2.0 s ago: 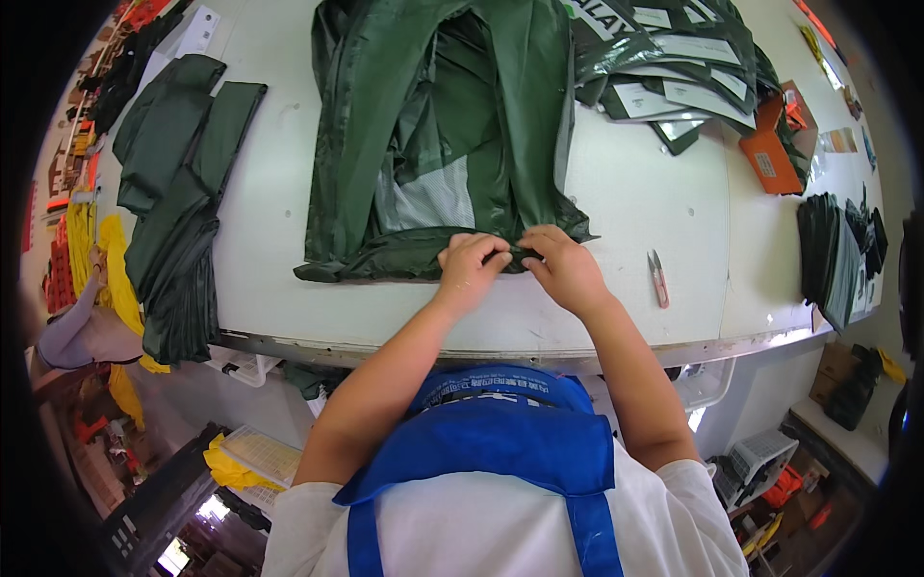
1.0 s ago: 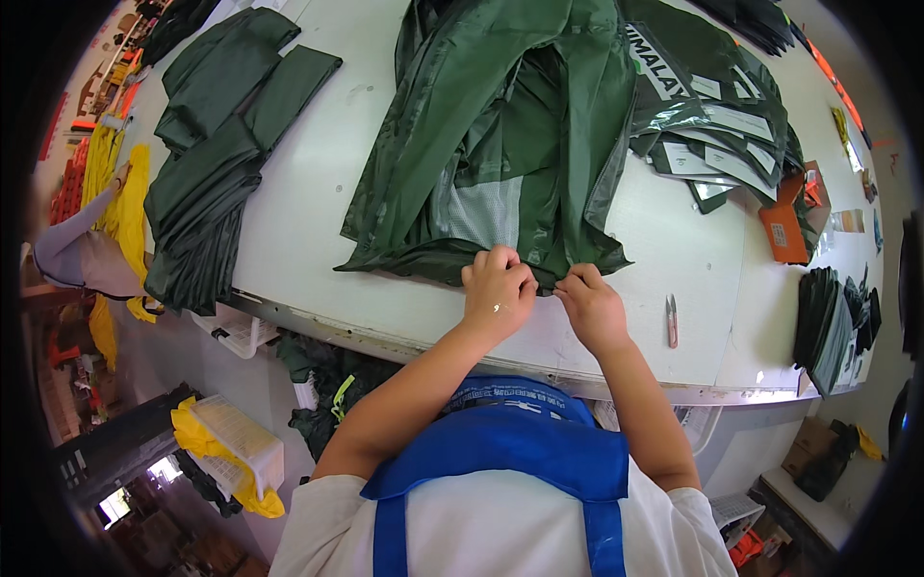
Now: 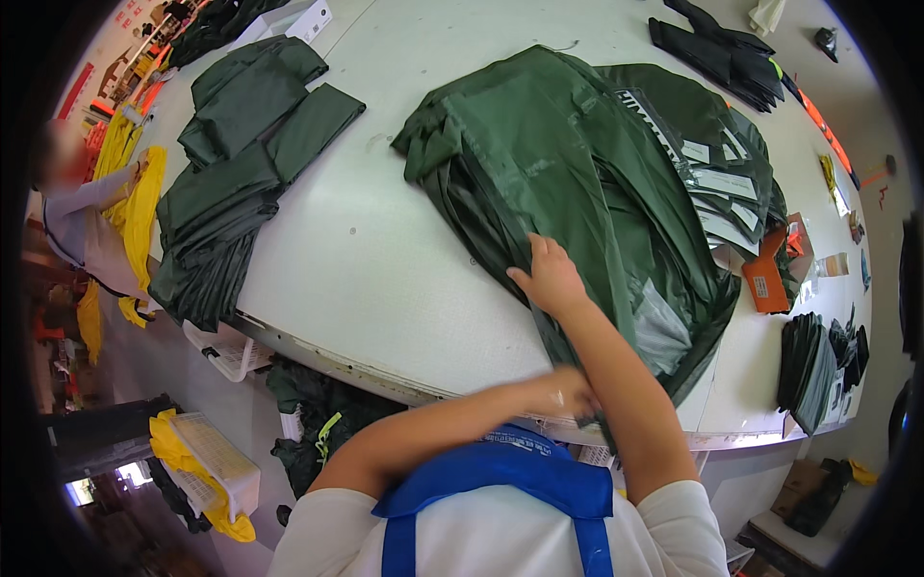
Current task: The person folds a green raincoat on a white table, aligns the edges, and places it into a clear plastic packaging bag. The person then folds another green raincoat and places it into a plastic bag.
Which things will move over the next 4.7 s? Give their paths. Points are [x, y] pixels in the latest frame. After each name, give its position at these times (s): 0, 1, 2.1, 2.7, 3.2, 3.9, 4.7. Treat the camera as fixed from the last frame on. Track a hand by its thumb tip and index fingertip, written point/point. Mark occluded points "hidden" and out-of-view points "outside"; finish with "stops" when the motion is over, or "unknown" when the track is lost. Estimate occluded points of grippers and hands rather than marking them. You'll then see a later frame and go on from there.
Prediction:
green raincoat: [577, 216] [513, 245] [512, 257] [504, 272] [428, 291] [439, 334] [390, 352]
left hand: [586, 411]/[595, 407] [366, 292]/[359, 269] [511, 302]/[517, 257] [431, 327]/[418, 299] [381, 299]/[368, 270] [377, 364]/[359, 350] [339, 319]/[332, 316]
right hand: [519, 270]/[536, 241] [669, 171]/[699, 172] [721, 206]/[714, 198] [633, 177]/[639, 182] [455, 359]/[418, 313] [394, 324]/[389, 318] [368, 312]/[375, 300]

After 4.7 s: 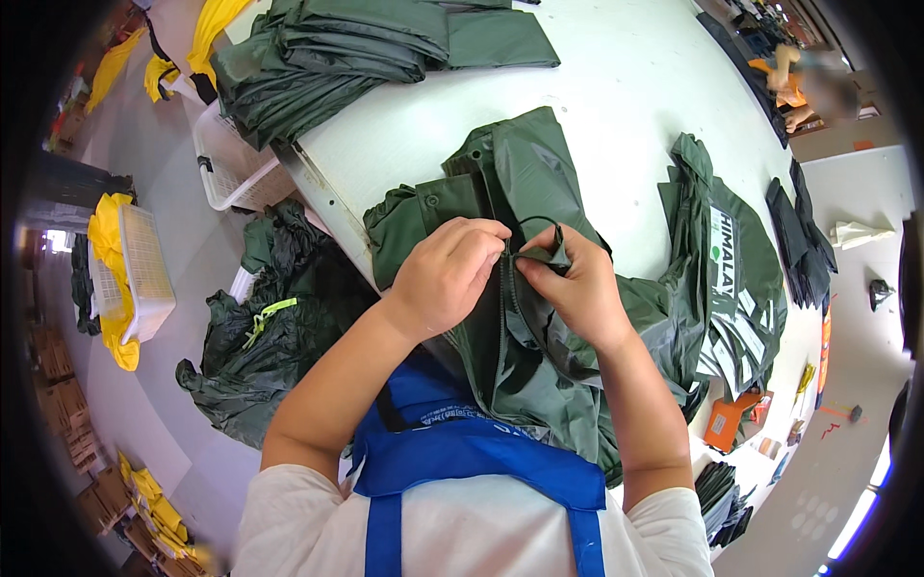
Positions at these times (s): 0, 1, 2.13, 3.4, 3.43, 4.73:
green raincoat: [527, 317] [643, 350] [630, 366] [655, 335] stops
thread snips: hidden hidden hidden [612, 356] [612, 356] [592, 351]
left hand: [493, 251]/[498, 247] [559, 303]/[571, 296] [587, 328]/[620, 277] [620, 370]/[606, 364] [620, 370]/[608, 363] [606, 382]/[596, 374]
right hand: [522, 264]/[532, 256] [613, 351]/[649, 308] [620, 422]/[644, 417] [617, 379]/[645, 364] [616, 379]/[646, 364] [626, 381]/[660, 367]

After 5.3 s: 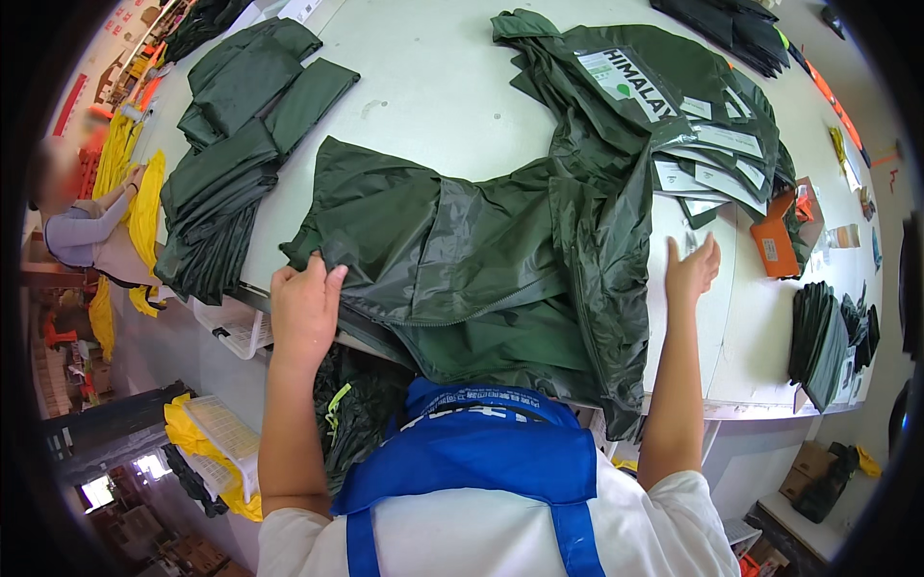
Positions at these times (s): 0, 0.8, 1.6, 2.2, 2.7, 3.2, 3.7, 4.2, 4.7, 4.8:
green raincoat: [498, 260] [526, 228] [554, 220] [541, 276] [531, 259] [493, 259] [495, 268] [481, 273] [487, 268] [486, 268]
left hand: [341, 268]/[323, 261] [360, 129]/[340, 110] [203, 38]/[210, 44] [430, 225]/[430, 204] [541, 308]/[540, 300] [539, 313]/[529, 295] [339, 277]/[336, 274] [350, 281]/[349, 274] stops
right hand: [659, 249]/[704, 235] [442, 262]/[453, 259] [682, 289]/[678, 301] [644, 362]/[659, 345] [649, 331]/[645, 331] [658, 332]/[657, 334] [518, 282]/[517, 265] [491, 303]/[498, 297] stops

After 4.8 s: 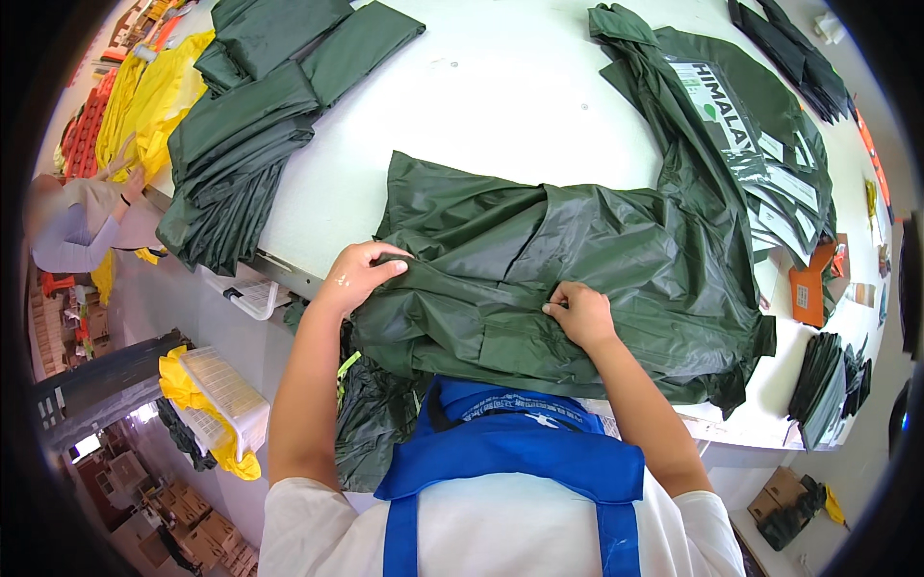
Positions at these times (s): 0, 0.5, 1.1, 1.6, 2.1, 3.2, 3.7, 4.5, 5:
green raincoat: [556, 274] [551, 275] [548, 277] [570, 276] [571, 279] [590, 269] [559, 288] [579, 292] [556, 294]
left hand: [403, 268]/[409, 260] [405, 283]/[417, 266] [390, 299]/[385, 256] [389, 214]/[383, 213] [288, 174]/[279, 115] [426, 150]/[413, 118] [527, 219]/[526, 179] [502, 175]/[502, 173] [491, 143]/[492, 155]
right hand: [548, 310]/[559, 307] [549, 309]/[559, 305] [582, 283]/[585, 274] [728, 182]/[733, 181] [736, 313]/[724, 304] [815, 271]/[808, 267] [752, 348]/[765, 348] [762, 322]/[763, 314] [773, 320]/[774, 312]

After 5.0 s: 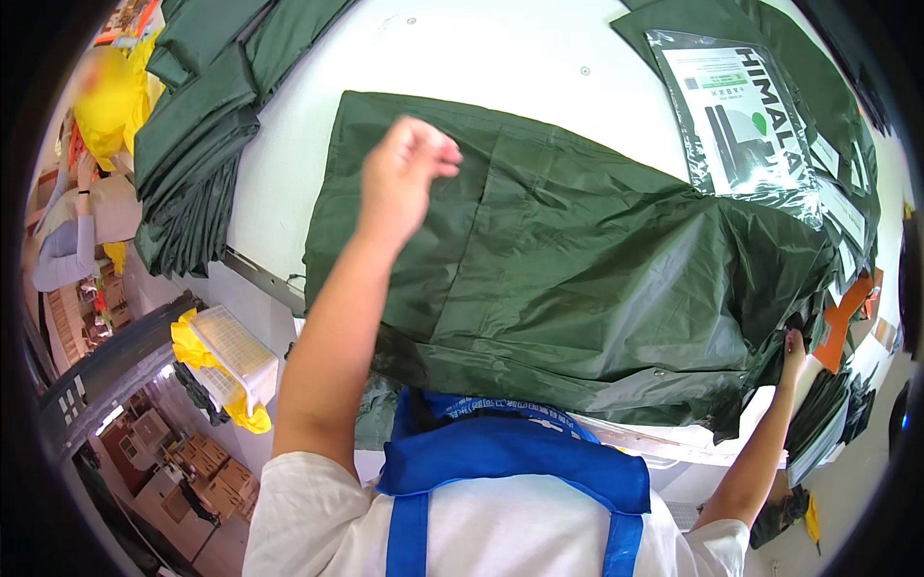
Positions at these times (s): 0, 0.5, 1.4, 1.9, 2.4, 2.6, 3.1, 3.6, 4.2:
green raincoat: [556, 267] [540, 278] [705, 280] hidden [617, 170] [599, 166] [654, 240] [640, 214] [643, 208]
left hand: [438, 133]/[441, 148] [360, 85]/[343, 79] unknown
right hand: [787, 338]/[790, 329] [819, 254]/[803, 245] unknown

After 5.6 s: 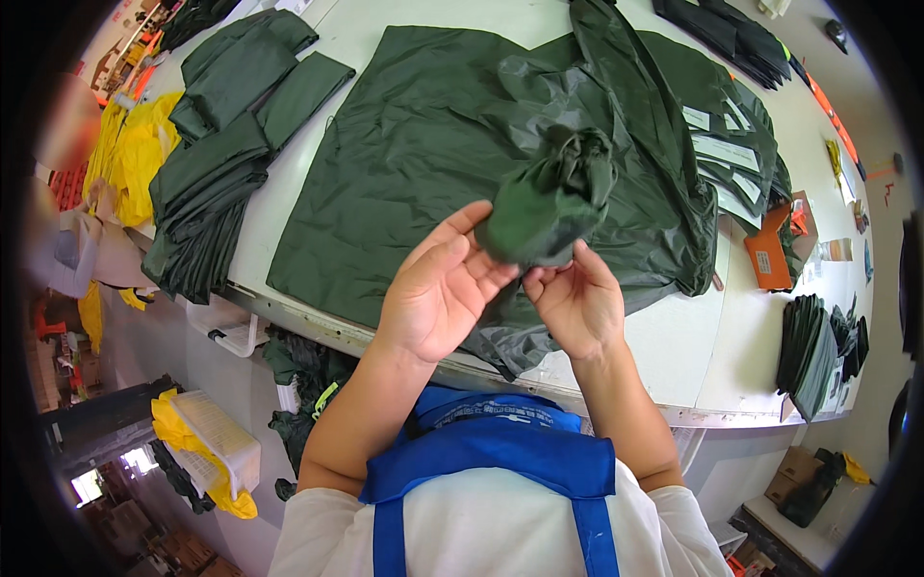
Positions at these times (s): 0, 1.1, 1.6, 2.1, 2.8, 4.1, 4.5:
green raincoat: [498, 180] [492, 184] [475, 191] [454, 195] [456, 191] [467, 218] [484, 225]
left hand: [466, 246]/[488, 205] [426, 295]/[440, 265] [291, 245]/[293, 233] [314, 268]/[302, 254] [309, 210]/[311, 207] [259, 250]/[271, 261] [299, 241]/[318, 252]
right hand: [595, 228]/[567, 225] [553, 275]/[534, 258] [512, 352]/[488, 324] [520, 291]/[544, 263] [560, 282]/[585, 263] [626, 328]/[626, 314] [640, 278]/[651, 268]

